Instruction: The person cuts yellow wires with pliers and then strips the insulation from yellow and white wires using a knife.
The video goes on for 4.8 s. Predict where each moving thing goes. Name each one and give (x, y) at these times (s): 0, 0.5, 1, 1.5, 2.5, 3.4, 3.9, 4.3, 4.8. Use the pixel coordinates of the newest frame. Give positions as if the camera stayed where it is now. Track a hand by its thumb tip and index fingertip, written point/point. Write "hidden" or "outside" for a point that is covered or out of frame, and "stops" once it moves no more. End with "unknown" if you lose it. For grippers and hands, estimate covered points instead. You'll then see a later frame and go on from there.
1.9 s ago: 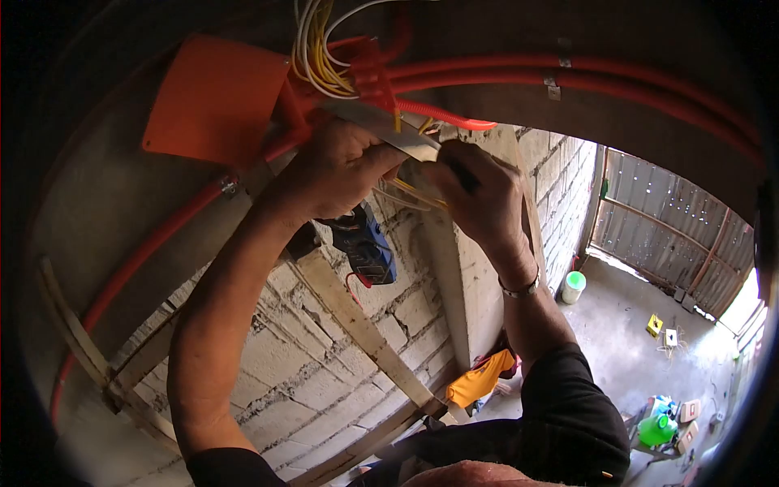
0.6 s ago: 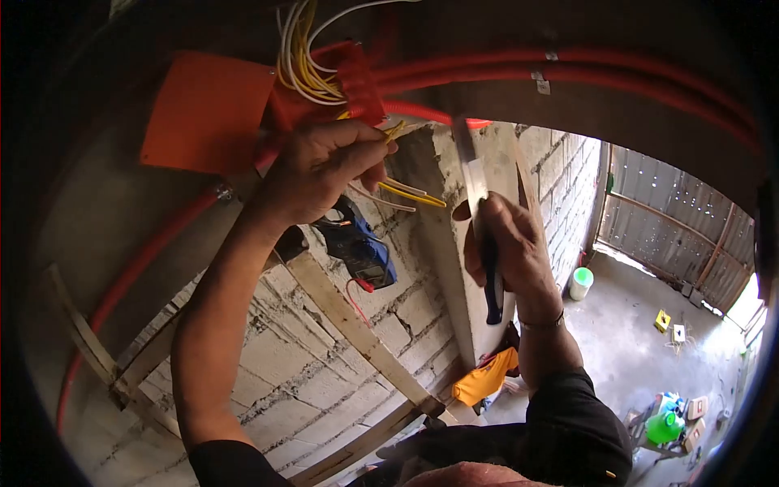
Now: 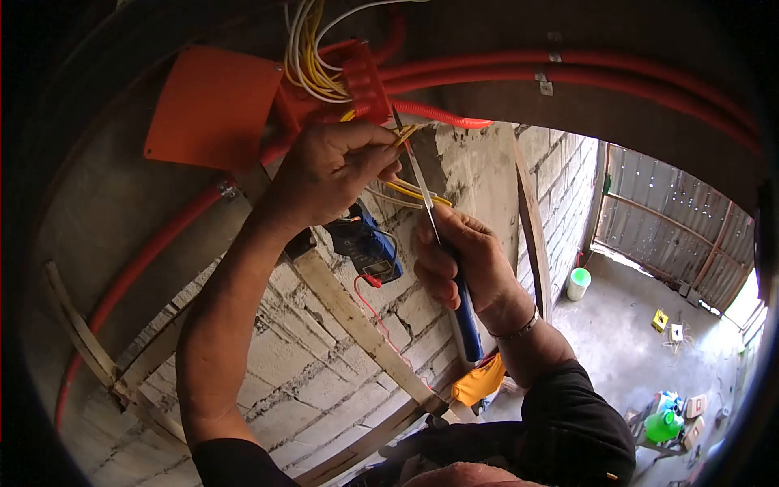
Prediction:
blue-handled knife: (438, 239) (432, 234) (432, 214) (425, 198) (509, 189) (484, 191) (470, 192) (468, 191) (448, 195)
yellow wire: (403, 136) (402, 143) (403, 141) (412, 135) (415, 167) (415, 177) (416, 182) (419, 179) (409, 184)
left hand: (393, 151)/(402, 150) (397, 161)/(391, 164) (389, 162)/(377, 159) (392, 160)/(388, 155) (405, 171)/(391, 173) (402, 175)/(386, 177) (399, 179)/(390, 172) (389, 181)/(401, 165) (389, 180)/(388, 177)
right hand: (443, 205)/(429, 234) (432, 199)/(421, 222) (423, 182)/(435, 197) (428, 161)/(439, 181) (504, 179)/(515, 195) (473, 188)/(491, 198) (437, 183)/(464, 198) (448, 183)/(455, 194) (444, 197)/(445, 191)

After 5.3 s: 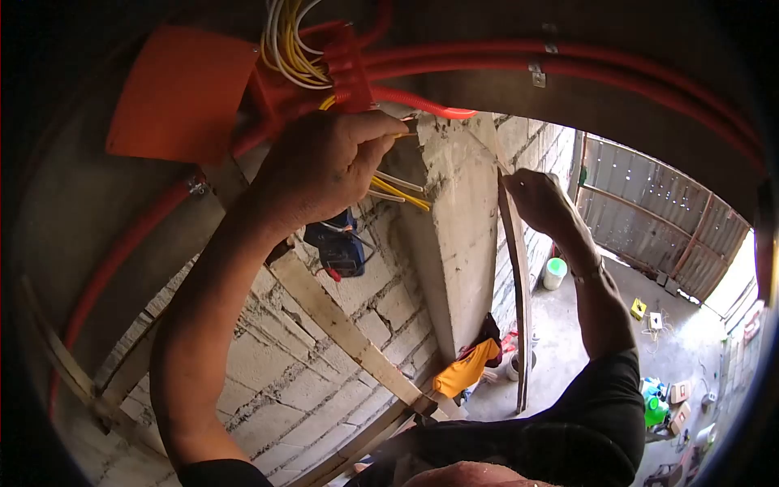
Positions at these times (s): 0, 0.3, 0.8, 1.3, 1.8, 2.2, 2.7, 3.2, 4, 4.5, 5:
blue-handled knife: (511, 185) (509, 190) (511, 224) (511, 228) (501, 225) (508, 193) (439, 151) (425, 141) (453, 163) (458, 160) (456, 153)
yellow wire: (400, 133) (389, 119) (383, 159) (392, 166) stops
white wire: (399, 181) (399, 181) (399, 181) (400, 183) (411, 166) (438, 120) (428, 115) (420, 116) (427, 120) (421, 117) (416, 129)
left hand: (392, 138)/(397, 129) (378, 121)/(389, 115) (374, 167)/(378, 152) (370, 175)/(376, 164) (387, 170)/(379, 163) (421, 127)/(402, 121) (413, 130)/(399, 131) (409, 133)/(404, 142) (416, 132)/(399, 152) (408, 141)/(401, 157) (405, 144)/(407, 152)
right hand: (507, 178)/(513, 188) (509, 194)/(504, 194) (507, 223)/(500, 232) (507, 227)/(499, 236) (495, 234)/(488, 227) (515, 190)/(493, 192) (437, 166)/(440, 149) (420, 156)/(423, 143) (446, 173)/(454, 160) (451, 171)/(463, 165) (454, 160)/(465, 148)

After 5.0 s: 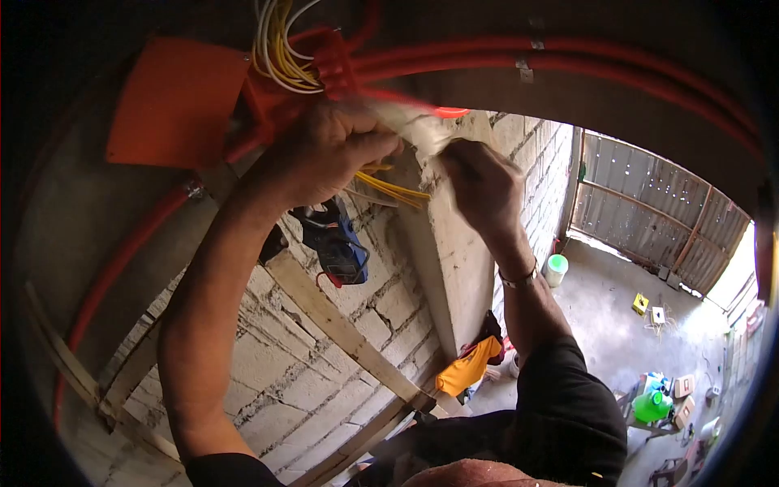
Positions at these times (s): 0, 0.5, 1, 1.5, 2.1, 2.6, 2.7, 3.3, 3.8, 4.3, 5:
blue-handled knife: (443, 151) (474, 210) (434, 227) (422, 211) (425, 217) (422, 212) (423, 221) (564, 209) (507, 166) (476, 184) (444, 183)
white wire: (402, 129) (407, 116) (403, 125) (399, 133) (395, 121) (393, 128) (395, 128) (376, 145) (405, 149) (400, 161) (393, 165)
left hand: (391, 145)/(394, 152) (396, 136)/(394, 134) (393, 137)/(394, 137) (381, 151)/(379, 147) (365, 144)/(372, 128) (362, 148)/(371, 128) (363, 151)/(368, 134) (349, 156)/(349, 155) (391, 153)/(374, 155) (381, 164)/(374, 162) (376, 164)/(368, 160)
right hand: (442, 158)/(452, 146) (486, 192)/(467, 222) (439, 186)/(428, 222) (416, 156)/(420, 178) (418, 185)/(416, 179) (415, 170)/(429, 175) (418, 182)/(432, 187) (554, 165)/(568, 199) (503, 162)/(503, 179) (459, 171)/(478, 192) (413, 169)/(421, 171)

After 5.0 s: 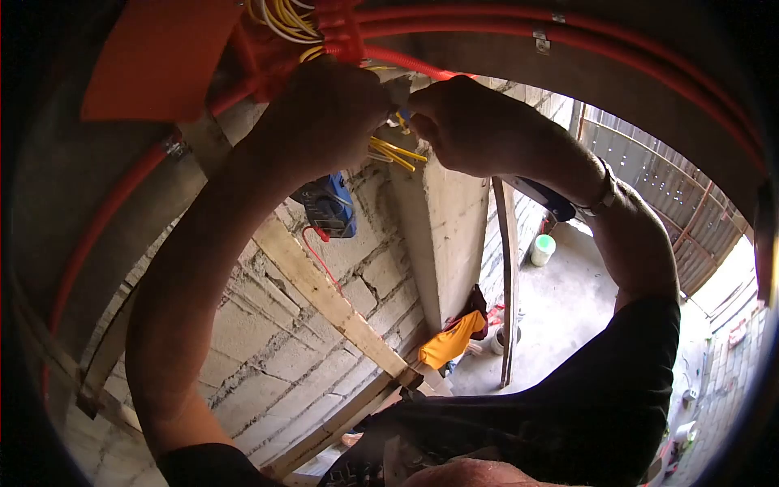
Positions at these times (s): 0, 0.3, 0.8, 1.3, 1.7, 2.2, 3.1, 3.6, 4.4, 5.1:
blue-handled knife: (450, 144) (447, 142) (439, 138) (435, 143) (488, 161) (459, 116) (419, 103) (407, 83) (447, 42) (496, 58)
white wire: (394, 121) (401, 117) (402, 121) (407, 132) (402, 96) (395, 57) (384, 57) (384, 47) (383, 59) (381, 60)
left hand: (375, 119)/(367, 114) (385, 118)/(378, 109) (378, 127)/(369, 121) (380, 126)/(381, 124) (382, 100)/(379, 93) (382, 61)/(378, 66) (374, 58)/(370, 78) (371, 48)/(379, 63) (379, 57)/(375, 78) (377, 69)/(378, 79)
right hand: (417, 126)/(425, 129) (426, 128)/(430, 128) (439, 143)/(438, 131) (438, 156)/(434, 141) (490, 162)/(492, 167) (463, 117)/(452, 127) (412, 116)/(409, 99) (406, 84)/(400, 78) (392, 41)/(386, 56) (465, 43)/(454, 49)

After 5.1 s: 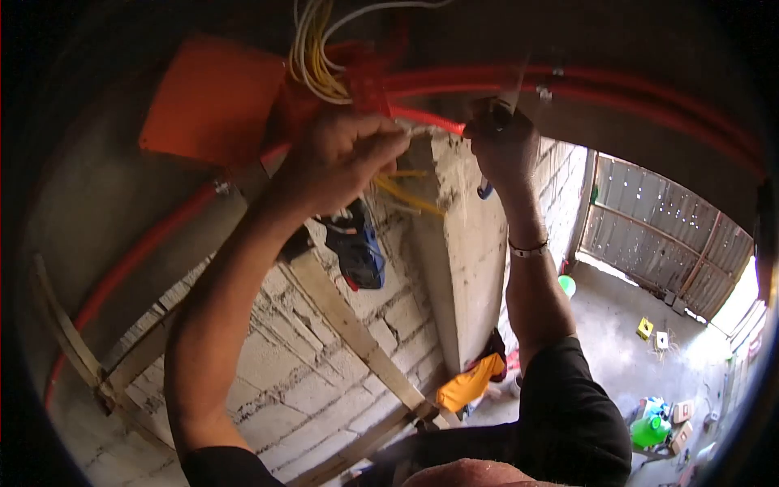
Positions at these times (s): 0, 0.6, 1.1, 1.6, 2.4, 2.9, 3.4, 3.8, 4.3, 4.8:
blue-handled knife: (504, 117) (537, 270) (518, 295) (519, 300) (499, 301) (497, 308) (471, 192) (409, 154) (407, 153) (420, 157)
yellow wire: (404, 174) (404, 174) (404, 174) (404, 174) (404, 174) (418, 100) (416, 129) hidden hidden hidden
white wire: (399, 206) (399, 206) (399, 206) (399, 206) (411, 208) (414, 112) (417, 139) hidden hidden hidden
left hand: (404, 138)/(405, 145) (385, 144)/(395, 122) (394, 215)/(420, 133) (406, 194)/(419, 156) (387, 203)/(388, 204) (407, 123)/(398, 123) (408, 146)/(403, 150) (396, 149)/(397, 154) (404, 151)/(398, 162) (393, 149)/(389, 163)
right hand: (477, 106)/(468, 110) (527, 268)/(527, 278) (508, 296)/(513, 305) (507, 297)/(503, 309) (497, 301)/(497, 308) (493, 299)/(489, 304) (476, 195)/(467, 181) (417, 171)/(416, 153) (408, 172)/(413, 155) (415, 171)/(417, 154)

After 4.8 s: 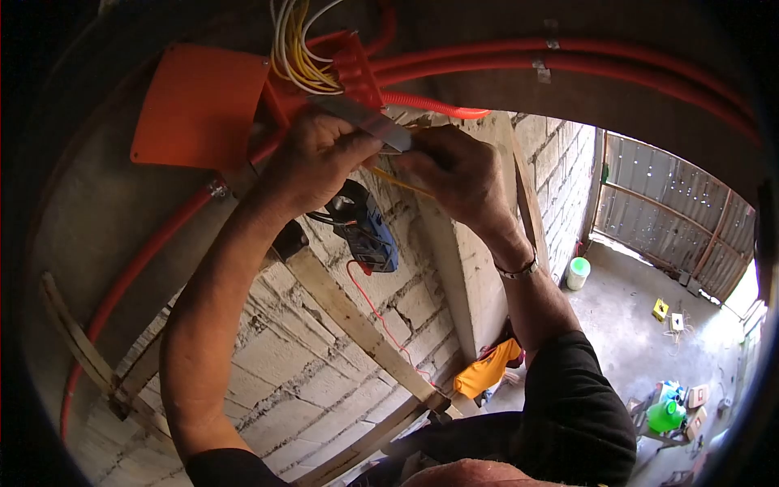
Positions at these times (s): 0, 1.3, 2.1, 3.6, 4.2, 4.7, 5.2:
blue-handled knife: (411, 144) (423, 218) (429, 234) (486, 212) (482, 203) (468, 207) (427, 191)
white wire: hidden (383, 121) (392, 146) (401, 186) (406, 186) (403, 188) hidden
left hand: (380, 138)/(378, 152) (377, 137)/(381, 140) (376, 157)/(369, 156) (388, 188)/(374, 190) (389, 177)/(379, 183) (399, 177)/(382, 177) (398, 177)/(388, 174)
right hand: (406, 158)/(409, 141) (425, 182)/(404, 221) (414, 180)/(429, 202) (486, 221)/(486, 221) (467, 204)/(477, 206) (446, 206)/(459, 210) (435, 194)/(427, 185)

